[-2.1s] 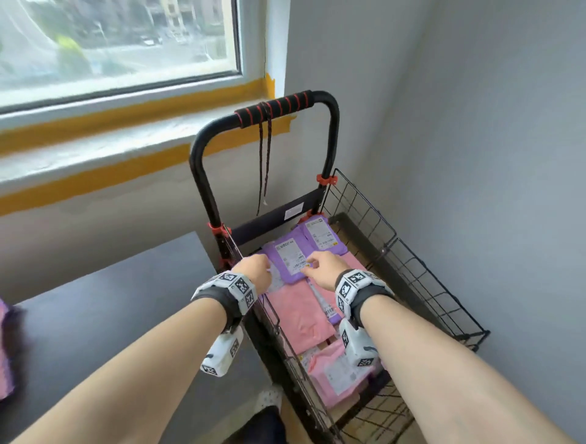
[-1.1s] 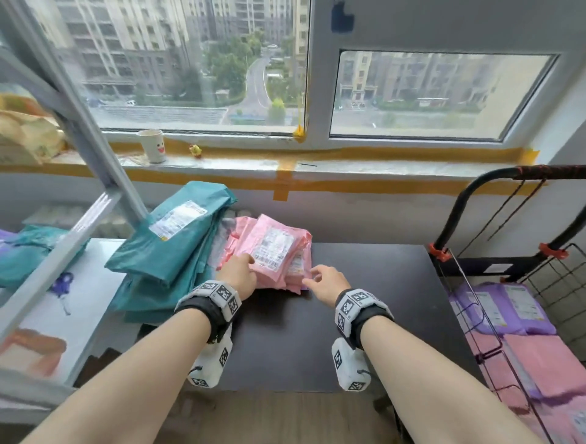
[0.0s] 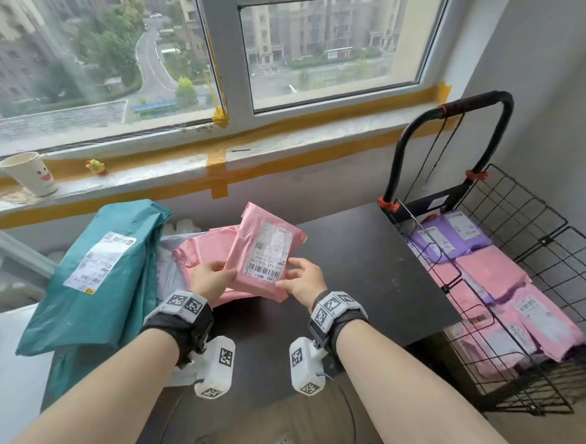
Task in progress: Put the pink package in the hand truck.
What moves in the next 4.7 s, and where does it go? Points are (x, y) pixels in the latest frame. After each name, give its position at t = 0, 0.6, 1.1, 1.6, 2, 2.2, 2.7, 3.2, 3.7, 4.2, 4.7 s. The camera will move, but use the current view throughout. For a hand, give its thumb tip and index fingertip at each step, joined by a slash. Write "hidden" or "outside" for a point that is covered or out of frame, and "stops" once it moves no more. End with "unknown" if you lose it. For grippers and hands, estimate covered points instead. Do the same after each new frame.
pink package with white label: (266, 252) (493, 267) (559, 278) (493, 300) (474, 300) (474, 304) (478, 310) stops
pink package with white seal strip: (206, 254) (206, 254) (206, 254) (206, 254) (206, 254) (206, 254) (206, 254) (206, 254) (206, 254) (206, 254) (223, 268)
left hand: (235, 274)/(235, 270) (463, 283)/(455, 267) (516, 264)/(523, 262) (471, 284)/(468, 284) (451, 283)/(450, 285) (453, 288)/(451, 289) (477, 286)/(471, 283) (507, 240)/(502, 236) (405, 254)/(398, 247) (236, 300)/(230, 289) (205, 286)/(198, 285)
right hand: (277, 287)/(288, 263) (492, 296)/(505, 278) (557, 309)/(574, 302) (493, 321)/(496, 319) (503, 336)/(508, 323) (496, 339)/(507, 324) (509, 331)/(521, 318) (548, 277)/(541, 275) (444, 262)/(433, 248) (297, 278)/(295, 265) (243, 280)/(247, 260)

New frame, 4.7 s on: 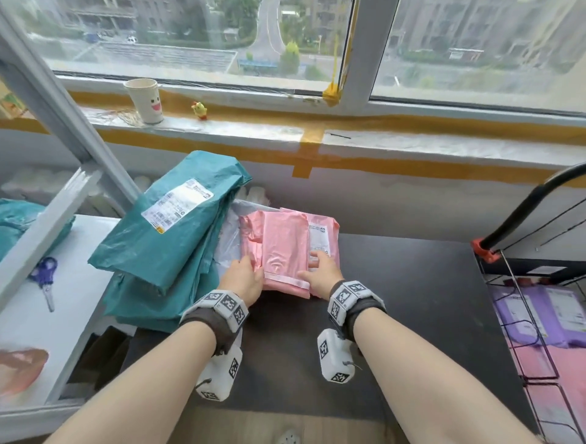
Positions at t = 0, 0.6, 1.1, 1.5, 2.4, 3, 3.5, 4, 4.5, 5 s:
pink package with white seal strip: (279, 252) (299, 259) (519, 347) outside (583, 326) (511, 323) (506, 319) stops
left hand: (259, 267)/(252, 261) (280, 284)/(276, 273) (498, 385)/(479, 363) outside (580, 349)/(554, 330) (518, 351)/(493, 336) (569, 359)/(552, 342) (584, 408)/(556, 383) (391, 442)/(380, 399) (262, 305)/(259, 287)
right hand: (297, 276)/(308, 255) (323, 292)/(326, 266) (556, 399)/(551, 353) outside outside (533, 347)/(518, 330) (580, 349)/(565, 337) outside/(584, 370) (456, 395)/(437, 365) (319, 284)/(319, 262)

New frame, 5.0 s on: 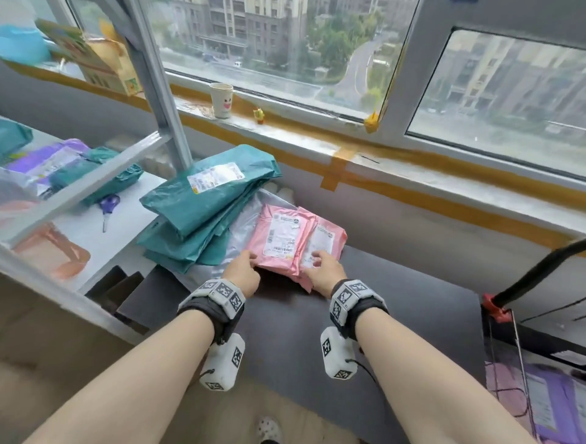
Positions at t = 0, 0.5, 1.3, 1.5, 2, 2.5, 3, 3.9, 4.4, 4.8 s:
pink package with yellow-marked label: (282, 238) (283, 242) (451, 339) (547, 414) outside outside outside outside stops
left hand: (251, 271)/(255, 258) (256, 248)/(253, 235) (421, 346)/(416, 318) (527, 433)/(509, 391) outside outside outside (480, 382)/(471, 364) (316, 278)/(315, 265) (302, 254)/(294, 250)
right hand: (304, 270)/(312, 255) (301, 262)/(306, 246) (475, 390)/(499, 371) outside outside outside outside (534, 400)/(521, 374) (361, 299)/(365, 288) (328, 276)/(339, 268)

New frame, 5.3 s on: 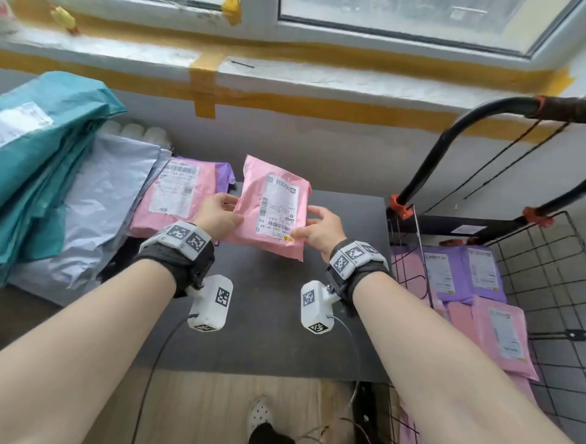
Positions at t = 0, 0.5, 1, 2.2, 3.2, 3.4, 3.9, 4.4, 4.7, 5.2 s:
pink package with yellow-marked label: (273, 207) (507, 251) (513, 326) (464, 338) (496, 347) stops
pink package with barcode label: (174, 194) (174, 194) (174, 194) (174, 194) (174, 194) (174, 194) (174, 194) (174, 194) (179, 195) (206, 205)
left hand: (240, 218)/(239, 204) (458, 257)/(449, 233) (479, 343)/(467, 327) (427, 354)/(409, 333) (449, 317)/(438, 299) (456, 292)/(440, 280) (272, 237)/(263, 228) (155, 231)/(147, 222) (151, 229)/(145, 224) (183, 219)/(161, 219)
right hand: (288, 239)/(302, 214) (506, 278)/(509, 245) (521, 341)/(507, 308) (467, 342)/(469, 320) (486, 316)/(477, 304) (484, 292)/(473, 282) (320, 235)/(318, 229) (206, 216)/(220, 208) (195, 209)/(209, 202) (231, 219)/(233, 200)

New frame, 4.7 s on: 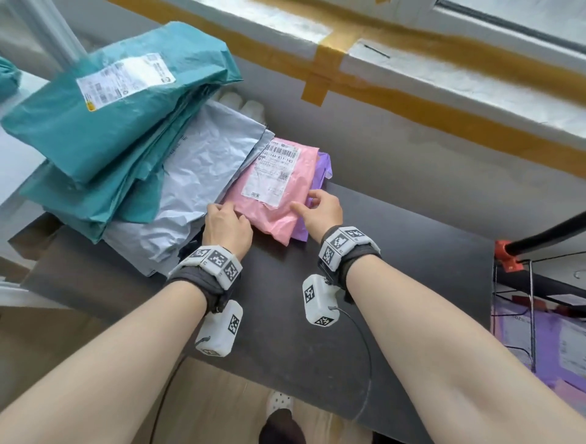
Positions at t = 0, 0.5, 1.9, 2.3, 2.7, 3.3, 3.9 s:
pink package with barcode label: (273, 185) (302, 205) outside outside outside outside outside
left hand: (239, 216)/(233, 207) (274, 214)/(249, 205) outside outside outside outside (570, 392)/(557, 357)
right hand: (287, 204)/(300, 199) (327, 228)/(332, 207) outside outside outside outside outside

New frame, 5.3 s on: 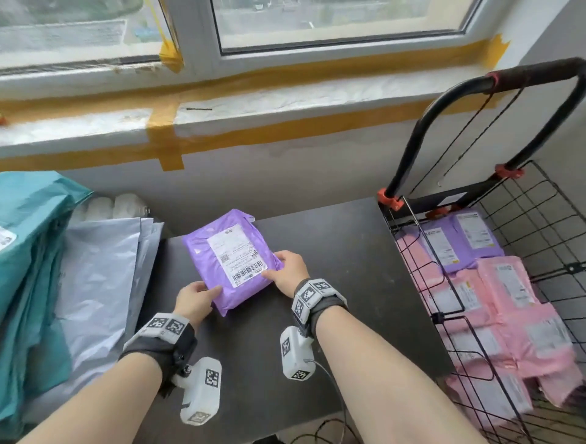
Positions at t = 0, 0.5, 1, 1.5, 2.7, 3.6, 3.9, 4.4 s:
purple package with white label: (233, 258) (387, 277) (535, 295) (523, 266) (511, 278) (511, 278) hidden hidden
left hand: (219, 291)/(215, 290) (361, 313)/(357, 305) (505, 321)/(503, 315) (500, 290)/(502, 286) (533, 313)/(516, 303) outside outside outside
right hand: (264, 274)/(270, 261) (418, 311)/(423, 290) (559, 334)/(567, 307) (543, 292)/(551, 273) (564, 306)/(549, 290) outside outside (47, 367)/(56, 332)

